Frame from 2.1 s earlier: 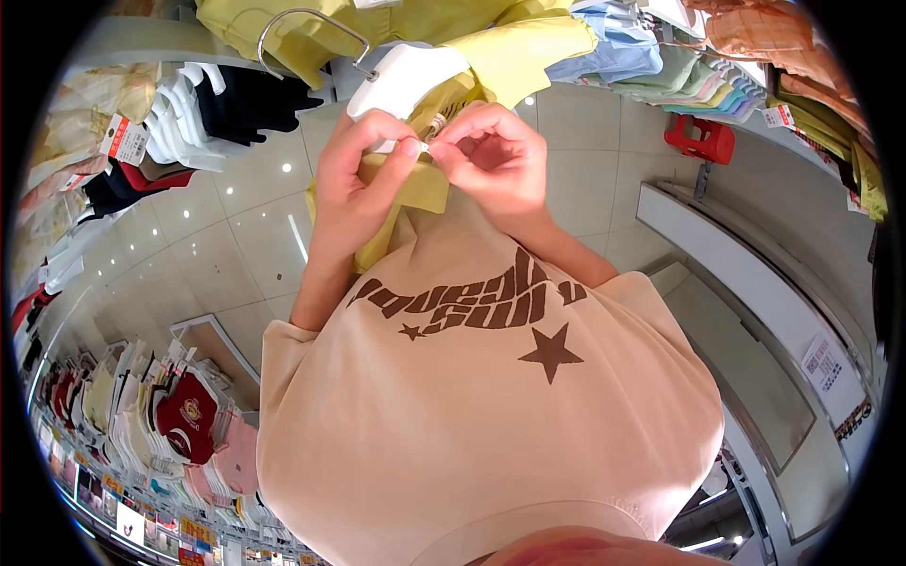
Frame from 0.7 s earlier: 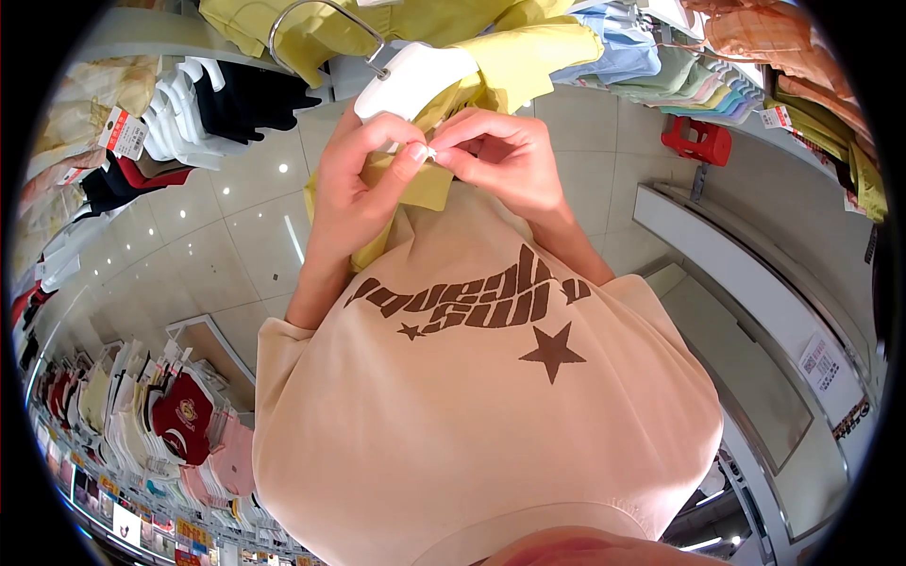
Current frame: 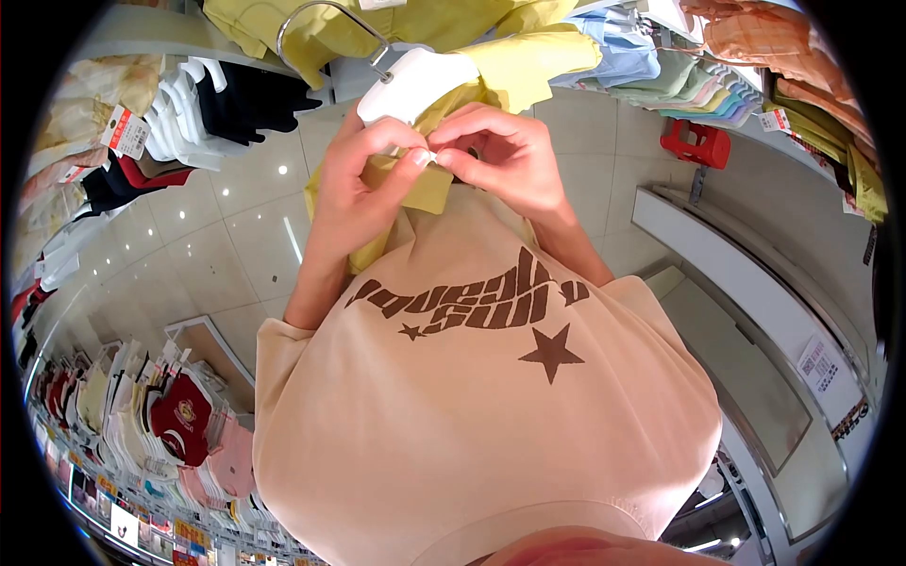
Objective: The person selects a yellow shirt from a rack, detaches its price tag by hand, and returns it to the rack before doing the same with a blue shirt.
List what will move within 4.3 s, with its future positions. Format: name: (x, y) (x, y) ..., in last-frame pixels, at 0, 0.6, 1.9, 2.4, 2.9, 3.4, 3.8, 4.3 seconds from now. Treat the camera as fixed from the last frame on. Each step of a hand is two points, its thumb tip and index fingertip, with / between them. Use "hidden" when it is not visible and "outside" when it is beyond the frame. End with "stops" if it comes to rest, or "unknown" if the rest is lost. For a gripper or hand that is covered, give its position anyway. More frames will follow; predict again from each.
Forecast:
yellow shirt on white hanger: (459, 91) (412, 65) (407, 63) (409, 51) (403, 49) (406, 66) (399, 27) outside
left hand: (418, 153)/(416, 156) (348, 129)/(351, 109) (349, 119)/(344, 94) (360, 126)/(354, 77) (350, 123)/(351, 73) (332, 53)/(364, 18) outside outside
right hand: (444, 165)/(438, 134) (464, 135)/(465, 116) (451, 133)/(445, 123) (420, 93)/(419, 88) (432, 97)/(427, 56) (504, 34)/(529, 4) outside outside

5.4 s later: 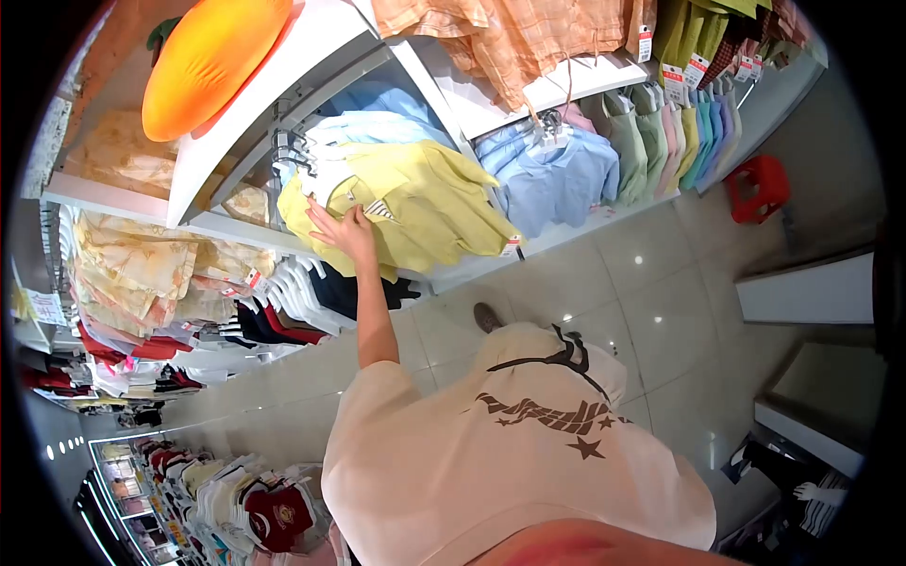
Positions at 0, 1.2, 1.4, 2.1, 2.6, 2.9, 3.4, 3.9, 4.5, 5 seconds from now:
yellow shirt on white hanger: (408, 205) (386, 229) stops
blue collared shirt on white hanger: (716, 134) (716, 134) (716, 134) (716, 134) (716, 134) (716, 134) (712, 133) (745, 128) (815, 178) (792, 172)
left hand: (359, 207)/(356, 207) (605, 295)/(600, 292) (666, 240)/(664, 237) (690, 244)/(691, 242) (677, 234)/(675, 228) (715, 286)/(709, 280) (743, 316)/(738, 311) (721, 271)/(714, 263) (801, 184)/(797, 161) (801, 194)/(795, 183)
right hand: (627, 374)/(625, 378) (676, 370)/(673, 372) (710, 371)/(706, 373) (755, 322)/(747, 330) (757, 173)/(753, 170) (713, 125)/(715, 116) (704, 118)/(707, 113) (741, 117)/(741, 115) (826, 176)/(815, 170) (809, 150)/(811, 144)

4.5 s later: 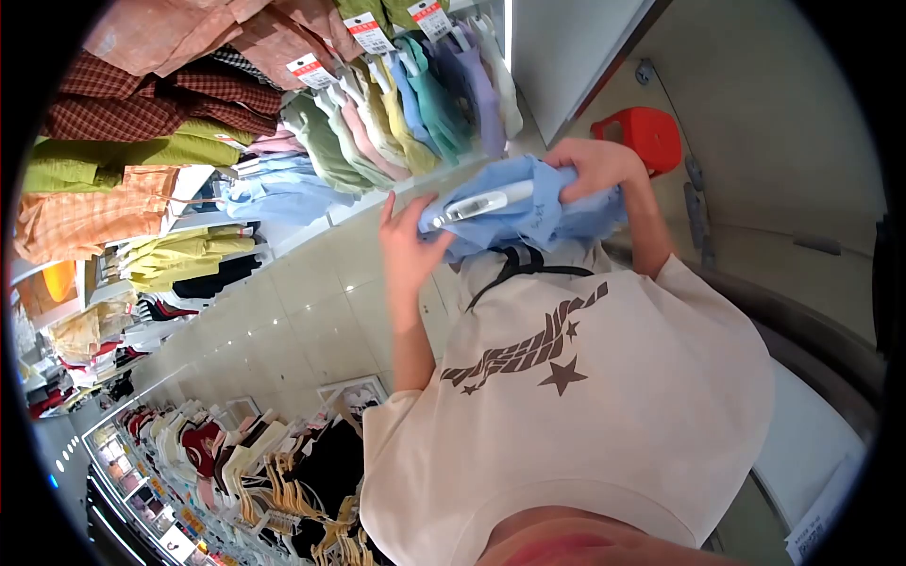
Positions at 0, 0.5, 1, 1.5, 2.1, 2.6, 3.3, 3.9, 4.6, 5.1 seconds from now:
blue collared shirt on white hanger: (521, 205) (439, 205) (384, 221) (362, 249) (361, 257) (363, 256) (363, 253) (364, 251) (393, 257) (415, 265)
left hand: (446, 229)/(430, 193) (405, 260)/(401, 240) (367, 285)/(352, 265) (339, 303)/(327, 290) (341, 314)/(324, 297) (342, 318)/(324, 301) (347, 307)/(331, 292) (342, 310)/(323, 295) (385, 317)/(375, 298) (394, 319)/(376, 294)
right hand: (563, 201)/(541, 186) (494, 156)/(492, 147) (438, 239)/(429, 229) (445, 254)/(434, 253) (463, 263)/(426, 265) (464, 257)/(438, 268) (440, 246)/(436, 242) (452, 233)/(449, 232) (436, 214)/(414, 187) (456, 204)/(430, 188)

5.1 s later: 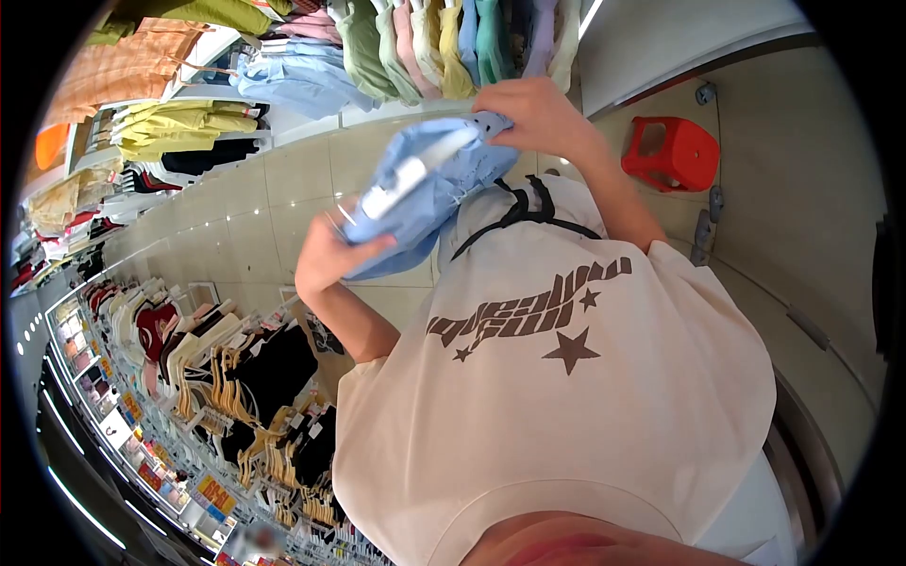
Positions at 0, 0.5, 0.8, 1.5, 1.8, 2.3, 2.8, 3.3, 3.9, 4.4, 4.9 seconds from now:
blue collared shirt on white hanger: (428, 184) (447, 140) (465, 141) (329, 159) (340, 155) (463, 153) (445, 143) (479, 147) (527, 137) (511, 73) (491, 68)
left hand: (389, 236)/(377, 203) (370, 164)/(342, 159) (416, 171)/(395, 160) (259, 226)/(248, 226) (300, 208)/(292, 203) (433, 186)/(442, 166) (441, 176)/(421, 144) (464, 206)/(459, 193) (443, 148)/(433, 128) (450, 294)/(453, 295) (406, 263)/(407, 259)
right hand: (496, 135)/(475, 108) (516, 110)/(513, 85) (516, 144)/(504, 115) (513, 162)/(506, 163) (527, 140)/(492, 143) (496, 129)/(449, 142) (480, 170)/(460, 193) (544, 127)/(544, 87) (604, 159)/(605, 150) (542, 103)/(551, 100) (503, 41)/(524, 40)

